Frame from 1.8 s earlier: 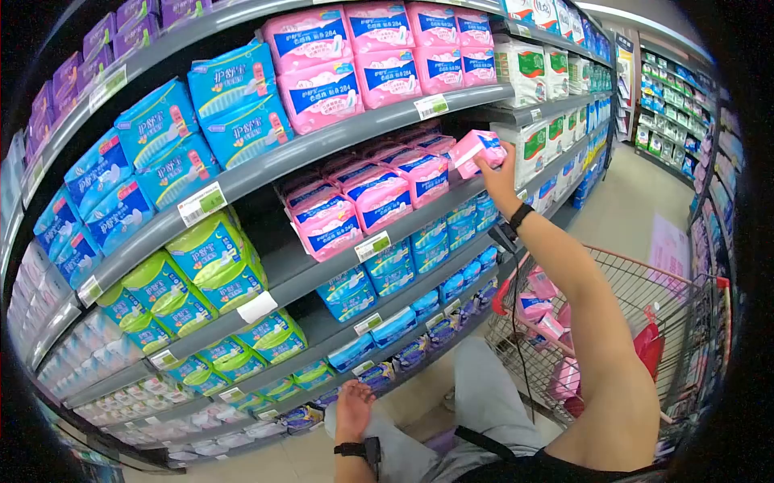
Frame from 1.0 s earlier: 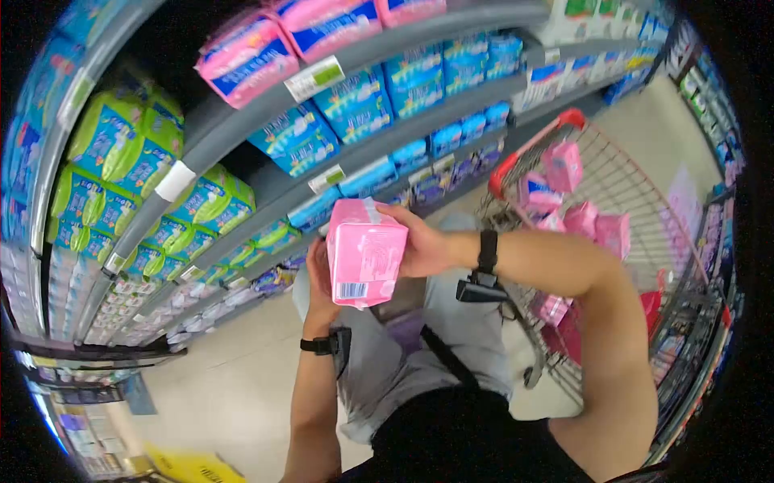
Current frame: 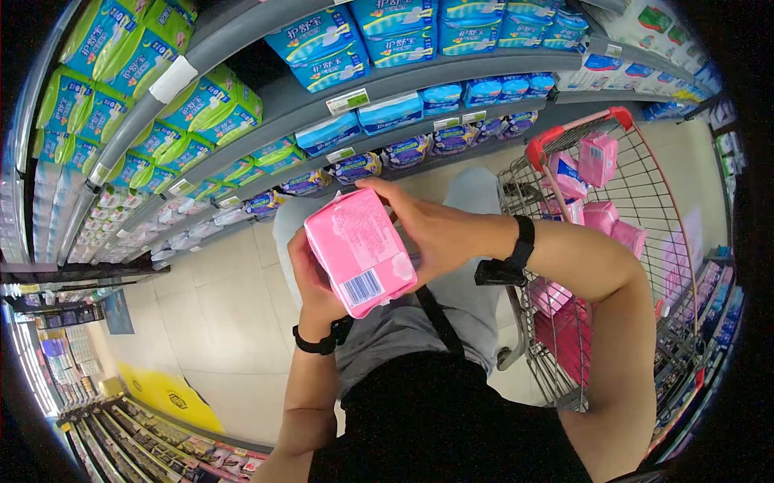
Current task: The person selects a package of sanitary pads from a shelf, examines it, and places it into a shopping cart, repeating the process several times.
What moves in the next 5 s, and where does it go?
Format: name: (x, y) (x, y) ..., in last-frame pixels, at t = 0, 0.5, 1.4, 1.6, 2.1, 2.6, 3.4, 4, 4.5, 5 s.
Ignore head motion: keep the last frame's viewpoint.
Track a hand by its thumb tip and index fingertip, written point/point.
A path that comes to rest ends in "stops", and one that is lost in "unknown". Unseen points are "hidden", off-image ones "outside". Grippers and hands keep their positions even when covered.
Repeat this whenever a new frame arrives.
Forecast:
pink sanitary pad package: (359, 252) (415, 220) (428, 218) (428, 232) (386, 264) (367, 236) (367, 246) (338, 227) (298, 185) (548, 171)
left hand: (387, 285)/(314, 221) (390, 305)/(303, 228) (406, 321)/(314, 233) (399, 325)/(319, 250) (427, 306)/(352, 231) (364, 258)/(327, 222) (344, 247)/(357, 227) (328, 243)/(351, 216) (281, 218)/(302, 173) (588, 253)/(583, 186)
right hand: (402, 301)/(363, 181) (397, 300)/(356, 214) (399, 299)/(356, 217) (408, 302)/(350, 217) (405, 271)/(368, 210) (386, 228)/(377, 182) (390, 266)/(358, 222) (380, 218)/(380, 195) (395, 239)/(394, 230) (427, 257)/(426, 241)

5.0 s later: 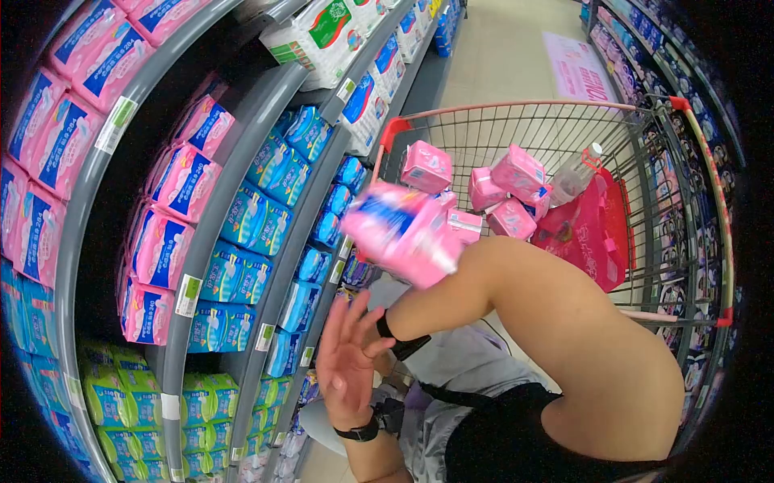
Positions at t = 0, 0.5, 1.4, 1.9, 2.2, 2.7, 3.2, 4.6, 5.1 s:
pink sanitary pad package: (403, 233) (522, 227) (522, 227) (522, 227) (522, 227) (522, 227) (522, 227) hidden hidden
pink sanitary pad package: (206, 124) (206, 124) (206, 124) (206, 124) (191, 119) (204, 111) (222, 85) (325, 349) (322, 346)
left hand: (332, 374)/(344, 302) (272, 383)/(283, 381) (292, 357)/(298, 360) (296, 337)/(306, 341) (294, 332)/(306, 336) (299, 330)/(307, 334) (299, 335)/(305, 339) (305, 361)/(315, 339) (326, 356)/(302, 341)
right hand: (391, 376)/(385, 366) (381, 374)/(378, 357) (208, 121)/(203, 111) (208, 125)/(189, 116) (194, 141)/(195, 120) (200, 133)/(211, 107) (204, 80)/(241, 40) (323, 361)/(293, 338) (312, 352)/(302, 322)

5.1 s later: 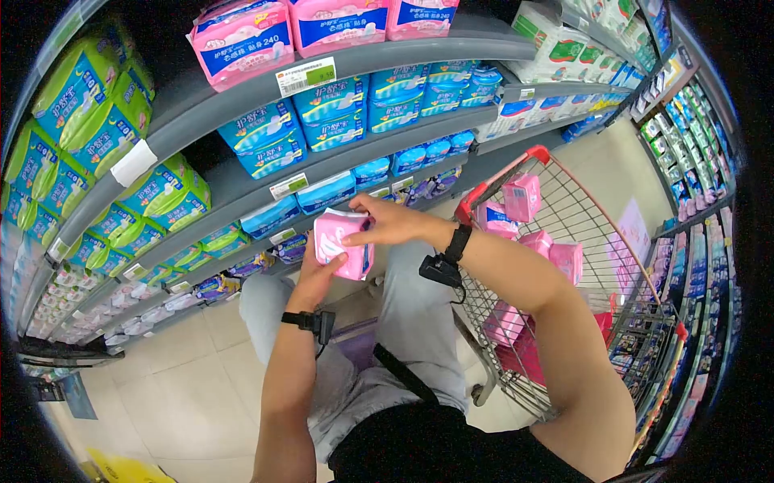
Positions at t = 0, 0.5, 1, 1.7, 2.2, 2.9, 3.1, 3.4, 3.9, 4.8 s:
pink sanitary pad package: (343, 244) (336, 226) (335, 246) (336, 259) (339, 253) (334, 253) stops
left hand: (346, 255)/(327, 223) (315, 243)/(311, 224) (321, 256)/(316, 227) (355, 288)/(324, 236) (358, 283)/(324, 230) (361, 285)/(317, 230) (355, 272)/(312, 232) (359, 273)/(317, 231) (360, 275)/(309, 229) (361, 289)/(306, 228)
right hand: (348, 242)/(351, 207) (349, 243)/(341, 192) (363, 270)/(337, 208) (359, 288)/(329, 227) (368, 282)/(334, 216) (363, 283)/(339, 227) (361, 287)/(330, 212) (362, 280)/(329, 214) (359, 276)/(331, 213) (360, 278)/(339, 225)

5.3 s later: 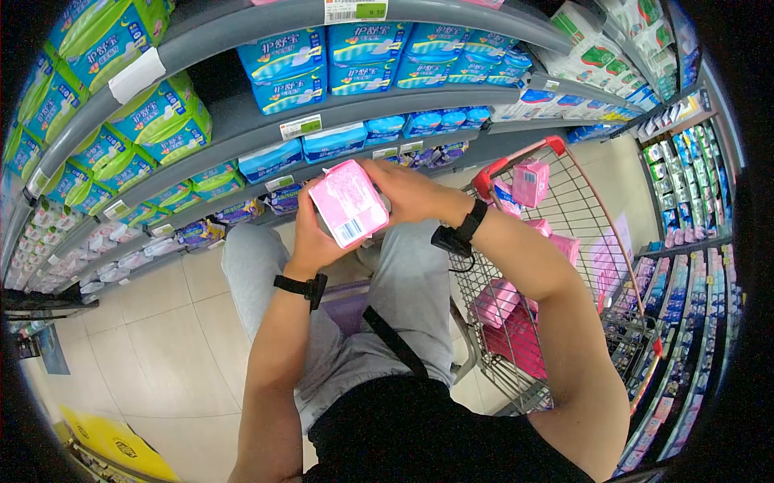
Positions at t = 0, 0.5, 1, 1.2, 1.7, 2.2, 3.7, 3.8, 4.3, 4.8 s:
pink sanitary pad package: (348, 203) (350, 203) (352, 209) (352, 209) (355, 210) (356, 211) (276, 189) (271, 175) (438, 115) (501, 243)
left hand: (369, 234)/(325, 179) (368, 229)/(325, 176) (366, 231)/(328, 181) (365, 230)/(329, 183) (363, 226)/(330, 183) (363, 227)/(335, 184) (340, 222)/(313, 182) (346, 213)/(318, 169) (551, 176)/(531, 142) (456, 195)/(451, 190)
right hand: (373, 232)/(353, 164) (377, 234)/(349, 163) (374, 227)/(349, 174) (373, 226)/(350, 174) (372, 229)/(349, 173) (372, 228)/(348, 176) (367, 242)/(363, 155) (381, 249)/(370, 193) (397, 265)/(385, 235) (389, 266)/(382, 244)

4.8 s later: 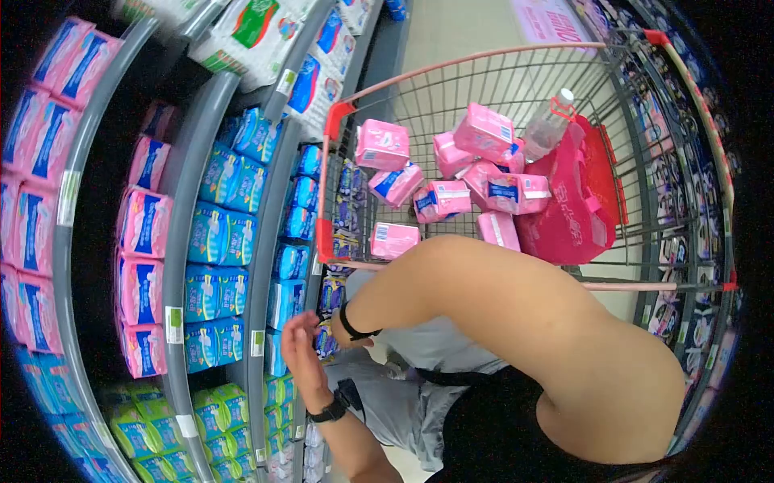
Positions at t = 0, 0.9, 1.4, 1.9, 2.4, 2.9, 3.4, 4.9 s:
pink sanitary pad package: (144, 222) (144, 222) (144, 222) (133, 225) (137, 217) (269, 335) (329, 376) (314, 383)
left hand: (299, 328)/(304, 315) (317, 411)/(319, 410) (304, 399)/(306, 396) (304, 404)/(305, 401) (305, 403)/(306, 399) (294, 403)/(298, 397) (314, 398)/(288, 375) (317, 413)/(286, 386)
right hand: (374, 348)/(361, 336) (319, 364)/(316, 358) (136, 277)/(113, 250) (135, 257)/(106, 226) (135, 251)/(115, 225) (265, 359)/(226, 322) (315, 377)/(296, 350) (324, 402)/(290, 372)

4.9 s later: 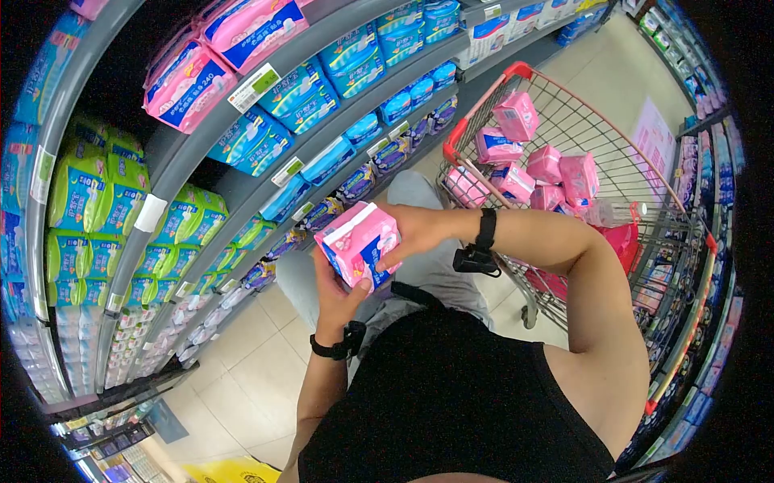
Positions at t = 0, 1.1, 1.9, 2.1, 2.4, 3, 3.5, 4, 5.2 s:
pink sanitary pad package: (359, 246) (358, 246) (365, 219) (365, 220) (364, 221) (365, 227) (360, 223) (360, 248) (362, 255)
left hand: (370, 278)/(331, 232) (376, 269)/(329, 239) (397, 263)/(345, 241) (390, 270)/(349, 245) (359, 257)/(342, 249) (356, 259)/(348, 269) (358, 260)/(342, 267) (400, 281)/(320, 221) (388, 277)/(321, 234)
right hand: (382, 271)/(353, 220) (382, 259)/(353, 203) (378, 269)/(369, 177) (380, 269)/(369, 179) (380, 268)/(367, 178) (383, 267)/(372, 173) (379, 265)/(365, 174) (386, 282)/(355, 216) (387, 280)/(359, 216)

